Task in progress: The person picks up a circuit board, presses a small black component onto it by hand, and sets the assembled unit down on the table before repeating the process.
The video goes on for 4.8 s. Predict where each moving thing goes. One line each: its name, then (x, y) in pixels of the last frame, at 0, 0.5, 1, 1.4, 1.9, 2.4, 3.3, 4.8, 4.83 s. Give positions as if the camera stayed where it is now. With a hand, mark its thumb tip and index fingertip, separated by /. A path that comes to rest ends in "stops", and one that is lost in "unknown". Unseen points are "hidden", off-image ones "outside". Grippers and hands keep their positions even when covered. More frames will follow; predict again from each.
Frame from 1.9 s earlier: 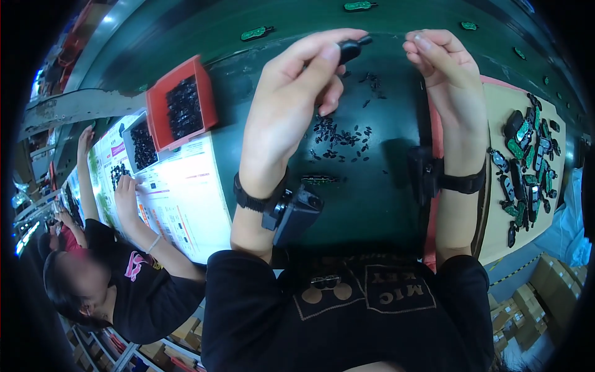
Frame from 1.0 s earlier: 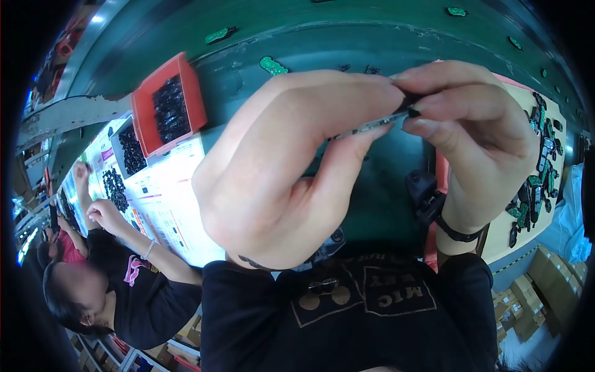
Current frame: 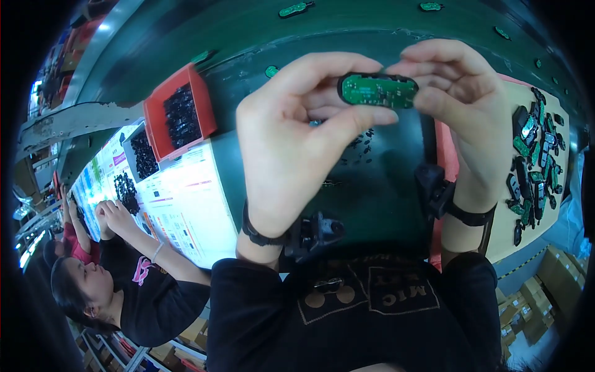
green circuit board in black shell: (377, 91) (323, 19) (298, 22) stops
green circuit board in black shell: (295, 10) (272, 12) (266, 13) (262, 12) (276, 20) (353, 89) (394, 105) (269, 14) (266, 15)
left hand: (378, 112)/(365, 62) (323, 23)/(313, 12) (263, 26)/(244, 20) (266, 20)/(248, 20) (271, 18)/(265, 6) (333, 105)/(330, 69) (358, 132)/(365, 89) (272, 14)/(259, 7) (273, 14)/(260, 7)
right hand: (417, 93)/(411, 49) (379, 67)/(377, 55) (364, 76)/(363, 69) (373, 46)/(368, 41) (416, 46)/(401, 35) (405, 77)/(403, 64) (396, 110)/(426, 82) (370, 68)/(366, 61) (366, 69)/(363, 62)

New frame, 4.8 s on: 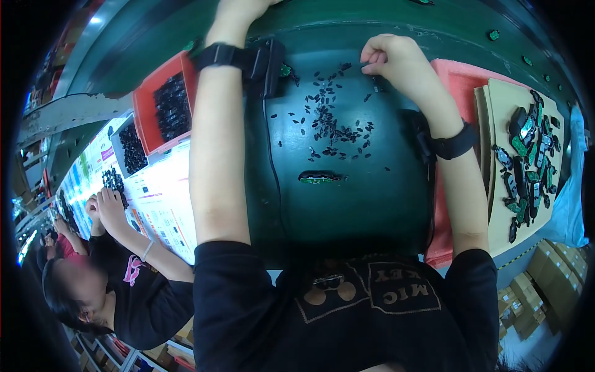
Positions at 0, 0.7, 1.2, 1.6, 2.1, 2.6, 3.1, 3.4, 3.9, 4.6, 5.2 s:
green circuit board in black shell: (269, 4) (165, 55) stops
green circuit board in black shell: hidden (361, 61) (377, 98) (400, 95) (392, 84) (257, 12) (237, 18) (226, 22) stops
green circuit board in black shell: (423, 1) hidden hidden hidden hidden hidden hidden hidden (305, 7) (354, 89) (369, 102)
left hand: (278, 2)/outside (350, 71)/(353, 34) (354, 115)/(360, 73) (371, 129)/(387, 97) (377, 98)/(373, 56) (245, 7)/(246, 3) outside outside (287, 9)/(279, 4) (338, 106)/(329, 63) (346, 129)/(344, 94)
right hand: (371, 63)/(367, 56) (411, 69)/(411, 53) (412, 98)/(421, 78) (426, 105)/(435, 82) (455, 88)/(439, 53) (367, 50)/(367, 44) (351, 57)/(354, 55) (355, 61)/(357, 58) (348, 70)/(350, 65) (400, 88)/(404, 72) (397, 95)/(404, 75)

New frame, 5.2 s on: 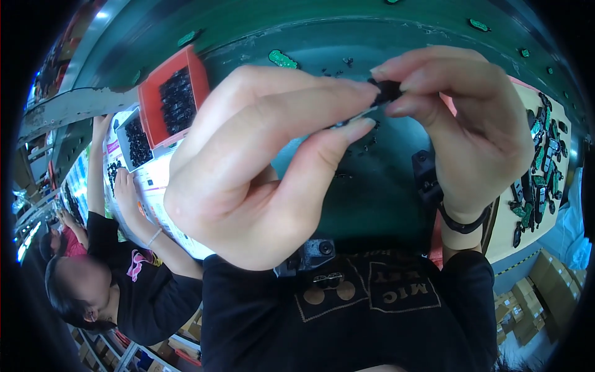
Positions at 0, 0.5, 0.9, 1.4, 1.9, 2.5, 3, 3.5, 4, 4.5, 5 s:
green circuit board in black shell: (372, 100) (385, 122) (387, 110) (291, 38) (284, 33) (281, 36) (363, 88) (381, 92) (402, 110) (313, 13) (271, 9)
left hand: (345, 130)/(341, 94) (360, 145)/(361, 100) (358, 114)/(360, 70) (263, 44)/(259, 18) (249, 40)/(248, 14) (247, 45)/(246, 17) (332, 98)/(336, 63) (333, 116)/(339, 84) (349, 122)/(359, 82) (293, 10)/(296, 3) (251, 6)/outside
right hand: (400, 94)/(406, 74) (425, 123)/(444, 90) (439, 117)/(437, 74) (377, 74)/(373, 67) (367, 83)/(363, 77) (372, 117)/(369, 111) (410, 97)/(415, 78) (414, 104)/(413, 84) (430, 108)/(437, 68) (401, 46)/(394, 28) (356, 62)/(355, 55)

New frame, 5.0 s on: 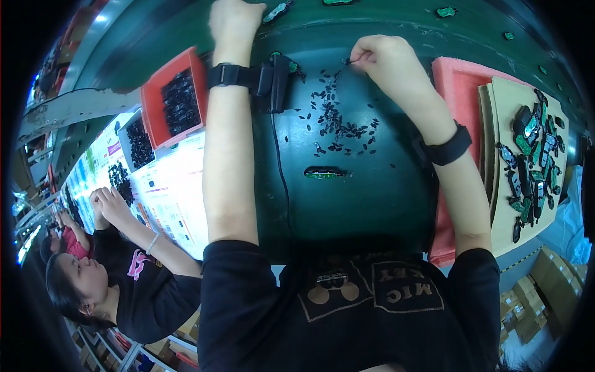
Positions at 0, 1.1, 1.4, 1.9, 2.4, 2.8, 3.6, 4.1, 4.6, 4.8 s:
green circuit board in black shell: hidden outside (376, 63) (403, 69) (405, 80) (382, 100) (425, 117) (402, 102) (278, 8) (270, 15)
left hand: (257, 7)/outside (315, 14)/outside (367, 82)/(356, 34) (365, 103)/(373, 67) (366, 112)/(374, 98) (372, 122)/(373, 87) (396, 152)/(409, 117) (399, 133)/(376, 62) (281, 13)/(265, 5) (263, 20)/(251, 12)
right hand: (358, 64)/(357, 57) (428, 40)/(429, 31) (423, 75)/(427, 58) (410, 87)/(421, 68) (424, 91)/(436, 79) (412, 90)/(429, 43) (427, 129)/(436, 96) (465, 104)/(441, 79) (397, 33)/(390, 19) (359, 44)/(355, 34)

